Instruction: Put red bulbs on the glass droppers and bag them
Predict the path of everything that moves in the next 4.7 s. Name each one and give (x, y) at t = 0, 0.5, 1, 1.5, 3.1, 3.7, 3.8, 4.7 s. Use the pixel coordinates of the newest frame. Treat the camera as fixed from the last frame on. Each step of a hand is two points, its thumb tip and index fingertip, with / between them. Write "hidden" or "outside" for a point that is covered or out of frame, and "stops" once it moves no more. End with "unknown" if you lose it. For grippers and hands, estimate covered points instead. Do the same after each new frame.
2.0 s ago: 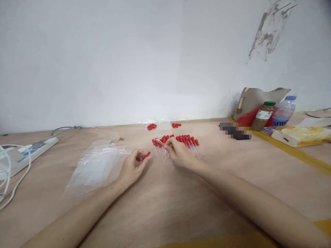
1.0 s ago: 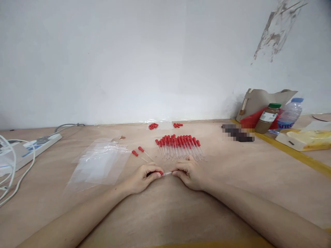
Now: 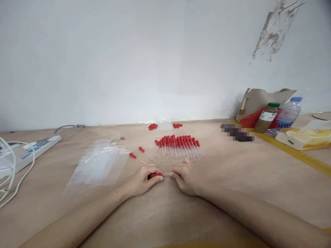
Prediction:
glass dropper tube: (169, 174) (168, 172) (179, 157) hidden hidden hidden hidden hidden
glass dropper with red bulb: (140, 161) (140, 161) (139, 159) (146, 154) (149, 152) stops
glass dropper with red bulb: (147, 155) (147, 155) (147, 155) (156, 148) (153, 150) stops
clear zip bag: (98, 163) (98, 163) (98, 163) (98, 163) (110, 161) (162, 186) (162, 185) (165, 183)
left hand: (163, 177)/(164, 179) (163, 174)/(165, 175) (140, 158)/(137, 160) (142, 155)/(146, 154) (123, 160)/(125, 154) (155, 205)/(167, 183) unknown
right hand: (172, 174)/(174, 181) (170, 172)/(171, 176) (176, 152)/(175, 149) (155, 149)/(157, 145) (187, 165)/(187, 166) (183, 184)/(176, 181) (184, 184)/(176, 184) (182, 164)/(184, 169)

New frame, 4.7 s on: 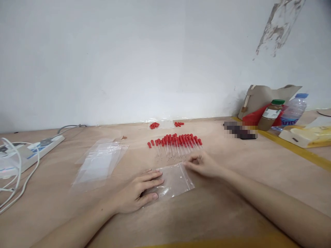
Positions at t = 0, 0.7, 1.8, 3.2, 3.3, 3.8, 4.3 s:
clear zip bag: (170, 182) (170, 182) (175, 180) (176, 181) (175, 181) (176, 181) (178, 181)
glass dropper with red bulb: hidden (180, 139) (181, 178) (178, 184) stops
glass dropper with red bulb: hidden hidden hidden (206, 143) (211, 150) (193, 169) (179, 181)
left hand: (156, 196)/(166, 180) (156, 193)/(165, 180) (155, 195)/(165, 178) (155, 195)/(164, 176) (156, 194)/(164, 174) (156, 197)/(161, 171) (158, 196)/(165, 172)
right hand: (185, 162)/(187, 167) (179, 126)/(180, 131) (194, 177)/(195, 173) (214, 129)/(213, 130) (218, 136)/(218, 139) (205, 166)/(204, 164) (194, 172)/(195, 171)

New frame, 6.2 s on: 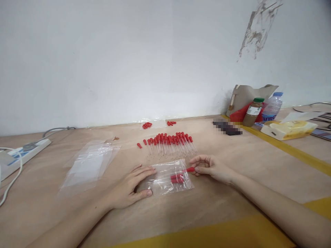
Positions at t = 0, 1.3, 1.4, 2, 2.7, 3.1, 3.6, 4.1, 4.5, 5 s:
glass dropper with red bulb: (183, 172) (169, 174) stops
glass dropper with red bulb: hidden (185, 140) (186, 139) (202, 157) (191, 163) (177, 170) (168, 171) stops
glass dropper with red bulb: hidden hidden hidden hidden hidden hidden hidden (188, 143) (182, 140) (199, 156)
right hand: (195, 171)/(192, 164) (181, 132)/(181, 133) (181, 130)/(181, 133) (210, 144)/(211, 149) (200, 158)/(203, 157) (183, 166)/(188, 166) (185, 169)/(186, 167) (186, 137)/(186, 138) (179, 131)/(181, 135) (207, 142)/(209, 148)

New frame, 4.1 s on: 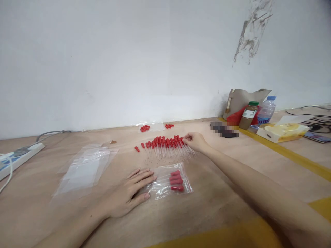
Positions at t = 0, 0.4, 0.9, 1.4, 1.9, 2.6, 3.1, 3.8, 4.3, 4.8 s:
clear zip bag: (167, 180) (167, 179) (169, 179) (170, 180) (168, 179) (187, 163) (203, 145) stops
clear zip bag: hidden hidden hidden hidden (88, 169) (88, 169) (88, 166) (147, 174) (161, 181) (166, 179)
glass dropper with red bulb: (187, 146) (180, 143) (197, 159) (179, 170) (166, 173) hidden hidden hidden hidden hidden
right hand: (185, 140)/(184, 141) (177, 134)/(179, 138) (205, 145)/(207, 151) (188, 165)/(191, 165) (186, 178)/(178, 165) (198, 151)/(192, 153) (210, 141)/(210, 140) (206, 150)/(210, 144) (186, 184)/(179, 177) (193, 208)/(176, 193)

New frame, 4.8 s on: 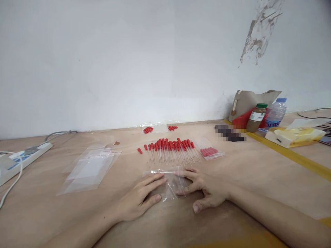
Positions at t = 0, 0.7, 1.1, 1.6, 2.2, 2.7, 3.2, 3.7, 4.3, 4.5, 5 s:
clear zip bag: (168, 184) (171, 182) stops
glass dropper with red bulb: hidden (182, 146) (195, 150) (186, 168) (172, 182) stops
glass dropper with red bulb: hidden hidden hidden hidden hidden hidden (175, 144) (198, 161) (175, 179) (172, 180) (172, 180)
left hand: (158, 197)/(167, 180) (157, 195)/(165, 183) (157, 195)/(165, 183) (156, 194)/(163, 175) (159, 194)/(166, 177) (156, 191)/(164, 182) stops
right hand: (197, 216)/(179, 199) (177, 139)/(180, 139) (197, 133)/(198, 141) (196, 160)/(199, 161) (187, 177)/(185, 177) (180, 140)/(180, 141) (175, 134)/(176, 138) (208, 148)/(210, 151) (189, 175)/(188, 174) (192, 165)/(191, 167) (174, 142)/(175, 142)

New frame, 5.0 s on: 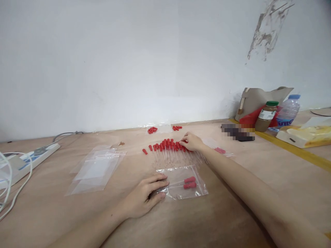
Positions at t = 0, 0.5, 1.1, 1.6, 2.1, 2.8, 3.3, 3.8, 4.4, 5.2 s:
glass dropper with red bulb: (184, 147) (204, 144) (215, 161) (193, 175) (177, 177) stops
glass dropper with red bulb: hidden hidden hidden hidden hidden (188, 147) (210, 156) (201, 167) (184, 181) (179, 182)
right hand: (180, 142)/(180, 142) (204, 128)/(207, 133) (221, 146)/(223, 150) (202, 165)/(205, 167) (198, 173)/(197, 166) (184, 141)/(185, 143) (217, 138)/(218, 145) (210, 154)/(213, 157) (196, 174)/(197, 174) (186, 142)/(186, 142)

